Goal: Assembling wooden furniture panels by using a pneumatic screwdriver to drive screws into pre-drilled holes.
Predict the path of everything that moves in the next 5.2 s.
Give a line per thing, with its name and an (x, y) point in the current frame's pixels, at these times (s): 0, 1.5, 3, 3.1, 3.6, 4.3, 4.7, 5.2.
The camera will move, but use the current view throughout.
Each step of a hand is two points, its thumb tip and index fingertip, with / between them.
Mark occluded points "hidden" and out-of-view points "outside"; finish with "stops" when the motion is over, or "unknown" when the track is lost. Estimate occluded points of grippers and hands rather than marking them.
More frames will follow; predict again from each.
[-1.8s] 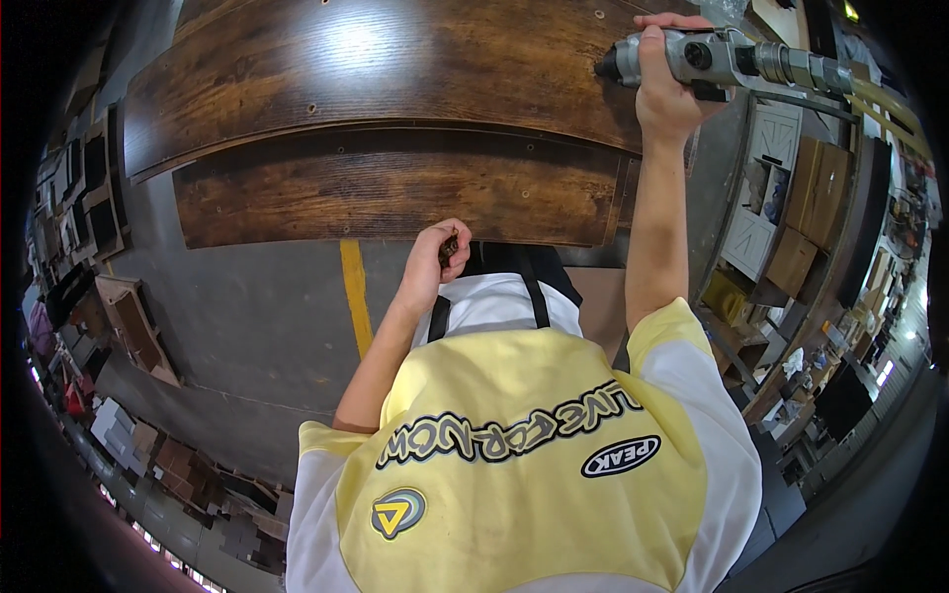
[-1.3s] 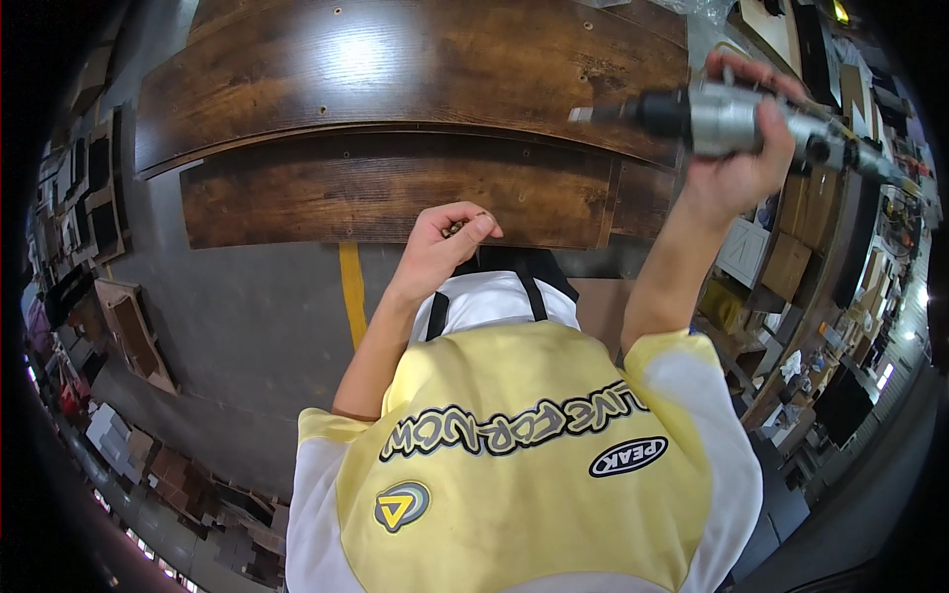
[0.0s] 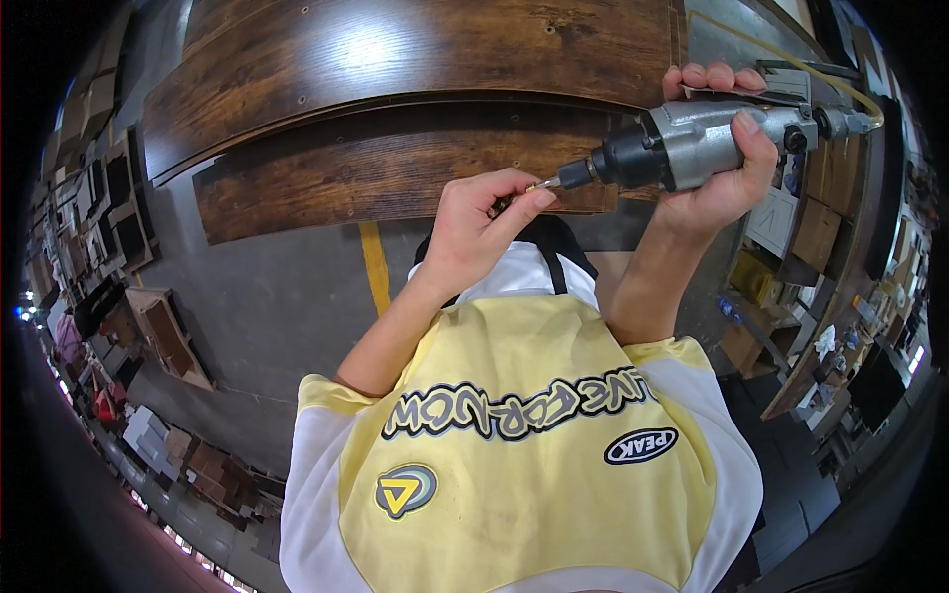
silver pneumatic screwdriver: (700, 144) (722, 117) outside outside outside (656, 78) (576, 111) (332, 155)
handful of brass screw inserts: (501, 205) (489, 161) hidden hidden hidden hidden hidden hidden
left hand: (541, 191)/(548, 189) (544, 157)/(556, 167) (472, 42)/(470, 51) (472, 42)/(467, 54) (470, 37)/(463, 55) (474, 42)/(487, 73) (366, 146)/(372, 185) (262, 207)/(280, 230)
right hand: (755, 130)/(750, 79) (764, 106)/(762, 53) outside outside outside (671, 54)/(666, 37) (598, 82)/(594, 55) (337, 122)/(354, 70)

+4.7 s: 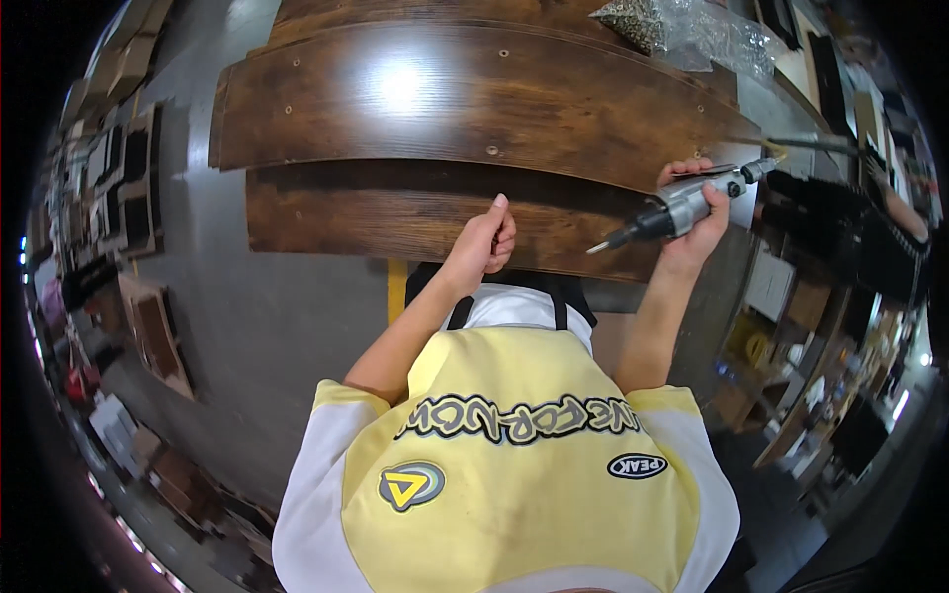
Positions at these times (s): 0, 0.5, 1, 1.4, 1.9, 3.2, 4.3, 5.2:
silver pneumatic screwdriver: (687, 208) (570, 212) (573, 245) (579, 262) (570, 269) (547, 149) (536, 149) (566, 139)
left hand: (499, 196)/(498, 235) (408, 232)/(425, 262) (422, 231)/(458, 270) (434, 231)/(469, 264) (446, 227)/(447, 263) (443, 248)/(451, 253) (445, 242)/(444, 263) (418, 148)/(450, 164)
right hand: (709, 191)/(705, 166) (614, 194)/(624, 152) (615, 233)/(636, 187) (611, 259)/(643, 209) (600, 267)/(647, 220) (539, 130)/(586, 105) (524, 128)/(562, 106) (558, 108)/(585, 92)

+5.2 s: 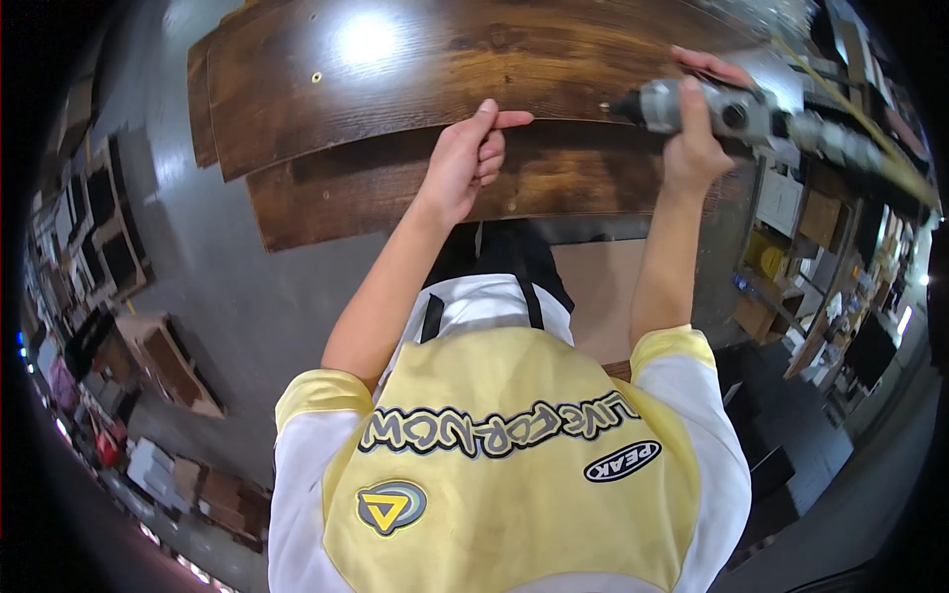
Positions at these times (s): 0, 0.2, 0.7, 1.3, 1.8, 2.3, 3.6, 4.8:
silver pneumatic screwdriver: (697, 110) (703, 103) (703, 155) (789, 238) (794, 254) (795, 273) (735, 109) outside
left hand: (491, 106)/(527, 122) (482, 105)/(510, 114) (465, 97)/(492, 104) (652, 163)/(675, 184) (686, 173)/(703, 190) (686, 179)/(712, 181) (617, 86)/(626, 91) (508, 217)/(521, 214)
right hand: (686, 76)/(717, 66) (648, 68)/(678, 64) (709, 128)/(720, 117) (805, 225)/(814, 214) (812, 245)/(824, 236) (818, 277)/(831, 260) (728, 83)/(755, 75) outside

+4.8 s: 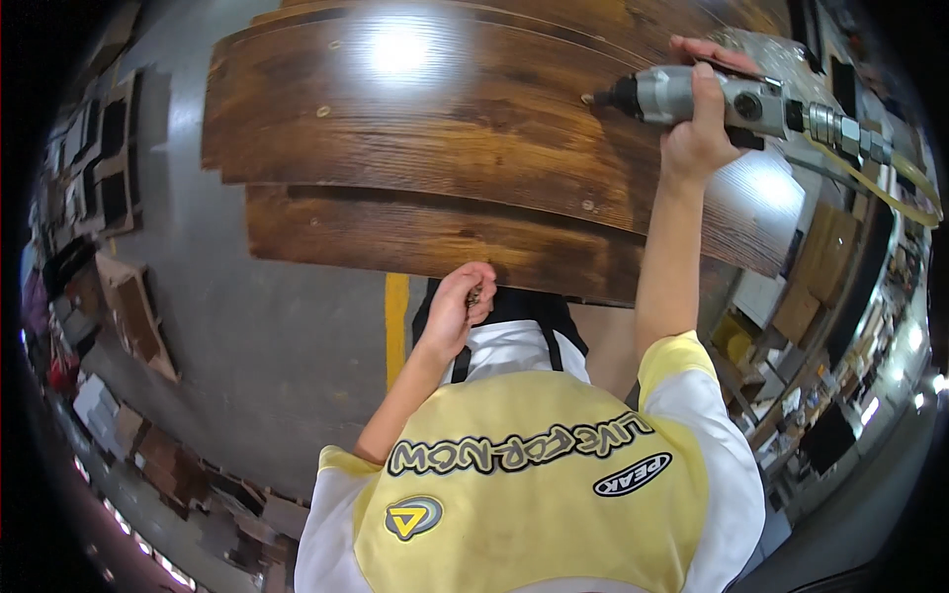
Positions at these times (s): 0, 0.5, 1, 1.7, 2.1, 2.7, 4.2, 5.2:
silver pneumatic screwdriver: (697, 98) (612, 111) (633, 150) (518, 233) (516, 250) (631, 270) (712, 344) (772, 334)
handful of brass screw inserts: (474, 295) hidden hidden hidden hidden hidden (659, 293) (648, 315)
long dark brown wooden panel: (512, 111) (512, 111) (495, 97) (507, 125) (494, 155) (408, 289) (584, 260) (584, 260)
left hand: (480, 275)/(492, 276) (407, 229)/(416, 262) (440, 150)/(422, 188) (453, 177)/(465, 188) (446, 219)/(449, 236) (327, 340)/(329, 351) (686, 309)/(685, 295) (671, 334)/(669, 339)
right hand: (702, 67)/(725, 54) (629, 79)/(650, 68) (674, 135)/(676, 128) (511, 212)/(516, 154) (510, 224)/(502, 197) (647, 239)/(631, 207) (721, 335)/(702, 307) (797, 330)/(802, 304)

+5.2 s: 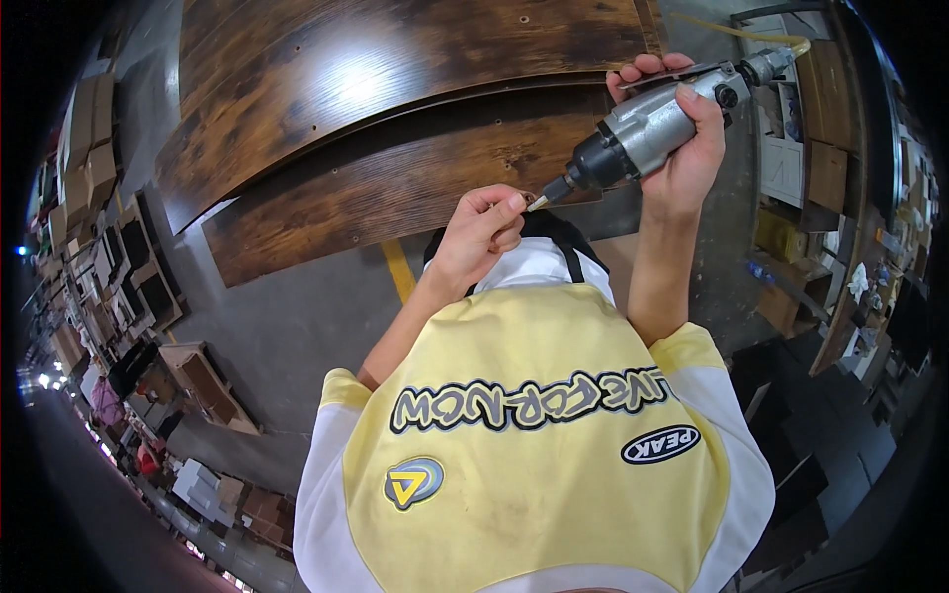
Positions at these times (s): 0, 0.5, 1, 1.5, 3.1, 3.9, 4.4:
silver pneumatic screwdriver: (657, 126) (646, 116) (635, 119) (641, 25) outside (614, 94) (634, 101)
handful of brass screw inserts: (479, 191) (477, 205) (474, 210) hidden (481, 67) (454, 110) (467, 172)
left hand: (514, 198)/(524, 207) (512, 200)/(518, 202) (519, 197)/(518, 195) (548, 75)/(538, 69) (497, 47)/(493, 50) (455, 83)/(474, 84) (474, 136)/(478, 170)
right hand: (692, 97)/(672, 60) (681, 84)/(663, 52) (661, 88)/(648, 59) outside outside (621, 64)/(618, 57) (659, 70)/(648, 50)

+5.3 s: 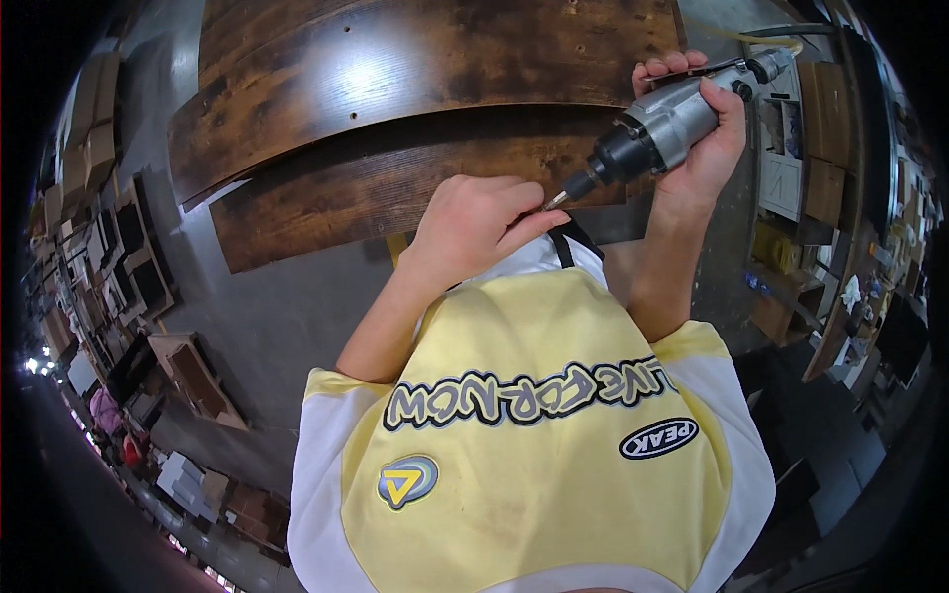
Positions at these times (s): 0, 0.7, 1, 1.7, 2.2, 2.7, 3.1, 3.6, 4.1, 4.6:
silver pneumatic screwdriver: (670, 123) (669, 122) (672, 30) outside outside outside (695, 70) (645, 138) (652, 156) (660, 152)
left hand: (560, 223)/(520, 217) (561, 190)/(531, 186) (580, 64)/(571, 53) (549, 36)/(538, 39) (551, 33)/(532, 55) (548, 30)/(530, 52) (544, 4)/(532, 28) (408, 48)/(403, 68) (398, 63)/(396, 83) (392, 68)/(391, 89)
right hand: (714, 91)/(698, 62) (693, 91)/(690, 65) (679, 7)/outside outside outside outside (718, 47)/(708, 30) (658, 112)/(651, 88) (653, 136)/(647, 113) (655, 141)/(648, 118)

